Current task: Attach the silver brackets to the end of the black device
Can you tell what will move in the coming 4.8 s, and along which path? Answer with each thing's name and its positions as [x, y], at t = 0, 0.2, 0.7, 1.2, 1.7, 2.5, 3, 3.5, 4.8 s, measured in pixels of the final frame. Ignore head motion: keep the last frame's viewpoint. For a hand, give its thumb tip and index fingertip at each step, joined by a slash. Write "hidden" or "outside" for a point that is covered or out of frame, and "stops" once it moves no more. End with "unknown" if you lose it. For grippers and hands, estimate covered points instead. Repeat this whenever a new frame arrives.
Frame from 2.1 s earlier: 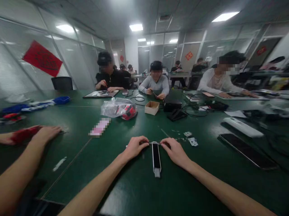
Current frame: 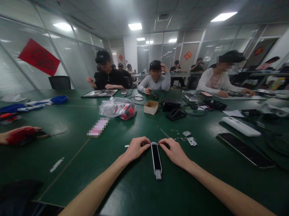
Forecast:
right hand: [161, 144]/[158, 144] [162, 144]/[158, 144] [179, 137]/[177, 138] [178, 137]/[177, 137] [163, 144]/[161, 145] [161, 145]/[159, 144] [161, 145]/[158, 143] [160, 145]/[157, 144] [184, 140]/[184, 141]

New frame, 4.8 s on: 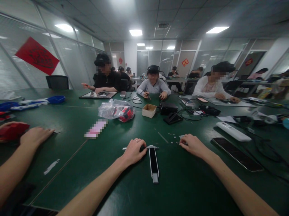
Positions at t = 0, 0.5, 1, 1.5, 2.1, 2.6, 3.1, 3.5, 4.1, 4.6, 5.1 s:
left hand: [146, 149]/[146, 148] [147, 148]/[147, 148] [146, 148]/[148, 148] [146, 148]/[147, 149] [155, 155]/[156, 153] [149, 148]/[151, 147] [145, 147]/[146, 147] [145, 148]/[146, 148] stops
right hand: [181, 144]/[180, 145] [179, 145]/[180, 146] [178, 148]/[180, 151] [159, 152]/[156, 152] [159, 153]/[157, 154] [160, 151]/[159, 151] [161, 150]/[159, 149] [159, 149]/[158, 149] stops

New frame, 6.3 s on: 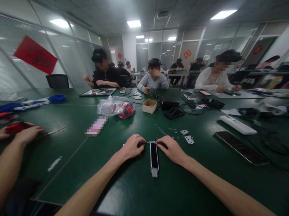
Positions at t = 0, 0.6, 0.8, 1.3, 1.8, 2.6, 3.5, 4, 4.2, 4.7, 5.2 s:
silver bracket: [189, 139] [189, 139] [189, 139] [189, 139] [189, 139] [189, 139] [188, 138] [197, 135] [191, 133] stops
left hand: [142, 145]/[146, 144] [144, 142]/[145, 143] [145, 142]/[147, 142] [147, 143]/[148, 143] [149, 144]/[150, 143] [149, 144]/[150, 143] [147, 146]/[148, 143] stops
right hand: [159, 145]/[156, 143] [159, 145]/[156, 144] [159, 145]/[156, 144] [159, 145]/[156, 144] [159, 145]/[156, 144] [159, 145]/[157, 144] [187, 141]/[187, 135] [198, 136]/[197, 132] [192, 133]/[191, 132] [187, 132]/[184, 132] unknown

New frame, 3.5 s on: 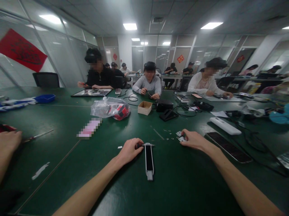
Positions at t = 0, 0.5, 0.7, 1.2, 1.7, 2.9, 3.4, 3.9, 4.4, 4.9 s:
silver bracket: [182, 139] [190, 136] [185, 135] stops
right hand: [181, 142]/[181, 136] [191, 138]/[190, 134] [186, 135]/[185, 134] [181, 133]/[178, 133] unknown

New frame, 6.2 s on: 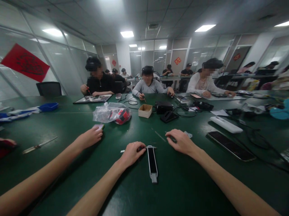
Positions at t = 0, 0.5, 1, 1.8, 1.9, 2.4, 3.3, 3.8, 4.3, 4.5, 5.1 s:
left hand: [145, 149]/[146, 149] [145, 149]/[146, 149] [145, 150]/[146, 149] [146, 150]/[147, 148] [145, 150]/[147, 149] [145, 150]/[146, 149] [145, 150]/[146, 149] [145, 150]/[146, 149] [146, 151]/[148, 150] [125, 138]/[126, 142] [144, 151]/[146, 149]
right hand: [168, 139]/[166, 138] [183, 146]/[186, 147] [180, 145]/[185, 146] [158, 148]/[158, 149] [158, 149]/[158, 148] [157, 150]/[155, 148] [156, 151]/[153, 148] [160, 149]/[157, 144] [183, 146]/[180, 146] [184, 146]/[181, 146] [182, 147]/[184, 148]

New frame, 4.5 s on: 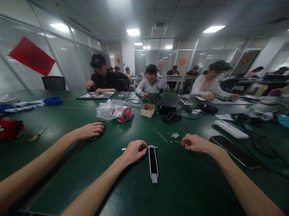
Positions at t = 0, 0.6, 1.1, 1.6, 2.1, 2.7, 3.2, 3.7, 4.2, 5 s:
left hand: [127, 136]/[128, 139] [146, 150]/[147, 148] [144, 147]/[147, 142] [150, 149]/[152, 149] [152, 150]/[153, 150] [142, 149]/[143, 148] [144, 149]/[145, 148] stops
right hand: [186, 148]/[183, 147] [184, 148]/[186, 149] [158, 148]/[157, 148] [157, 151]/[157, 153] [156, 151]/[157, 154] [163, 147]/[161, 146] [159, 148]/[159, 149] [159, 148]/[159, 149] [168, 142]/[166, 141] [173, 139]/[171, 139]

